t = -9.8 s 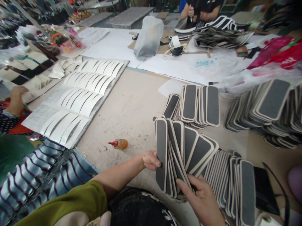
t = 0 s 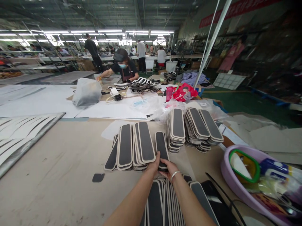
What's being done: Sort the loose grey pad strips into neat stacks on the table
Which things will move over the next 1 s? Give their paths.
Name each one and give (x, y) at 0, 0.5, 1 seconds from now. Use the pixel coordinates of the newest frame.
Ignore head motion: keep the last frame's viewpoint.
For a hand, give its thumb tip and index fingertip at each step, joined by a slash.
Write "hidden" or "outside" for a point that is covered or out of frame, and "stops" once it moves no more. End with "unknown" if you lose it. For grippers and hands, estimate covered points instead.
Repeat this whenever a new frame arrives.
thin bundle of grey pad strips: (161, 149) (162, 137) (161, 138)
right hand: (161, 158)/(161, 160) (162, 146)/(162, 148) unknown

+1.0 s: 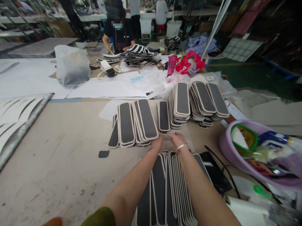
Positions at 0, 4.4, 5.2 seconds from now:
thick stack of grey pad strips: (186, 185) outside (215, 216)
left hand: (163, 134)/(160, 131) outside outside/(207, 211)

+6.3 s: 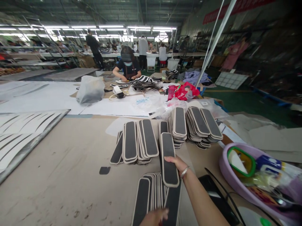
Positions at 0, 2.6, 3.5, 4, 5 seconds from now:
thin bundle of grey pad strips: (164, 127) (164, 127) (164, 127) (164, 127) (154, 138)
thick stack of grey pad strips: (169, 159) (165, 129) (166, 131) stops
right hand: (165, 159)/(163, 155) (170, 154)/(170, 152) (169, 151)/(173, 145) (169, 150)/(173, 144) (156, 159)/(154, 158)

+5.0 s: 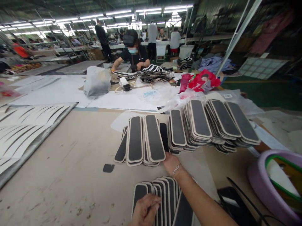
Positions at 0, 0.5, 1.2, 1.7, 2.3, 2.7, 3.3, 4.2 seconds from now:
thin bundle of grey pad strips: (164, 137) (169, 202) (134, 136) (112, 151) stops
fanned stack of grey pad strips: (164, 200) (164, 200) outside outside outside outside outside (166, 207)
left hand: (159, 205)/(163, 203) (161, 217)/(172, 223) (134, 145)/(132, 142) (130, 220)/(128, 206) outside outside outside/(144, 225) outside/(163, 223)

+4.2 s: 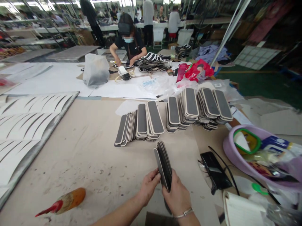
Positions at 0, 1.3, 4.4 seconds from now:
fanned stack of grey pad strips: (163, 165) (180, 159) (177, 107)
left hand: (161, 175)/(162, 169) (184, 164)/(184, 162) (183, 119)/(181, 109)
right hand: (168, 183)/(170, 169) (178, 172)/(179, 163) (204, 118)/(207, 116)

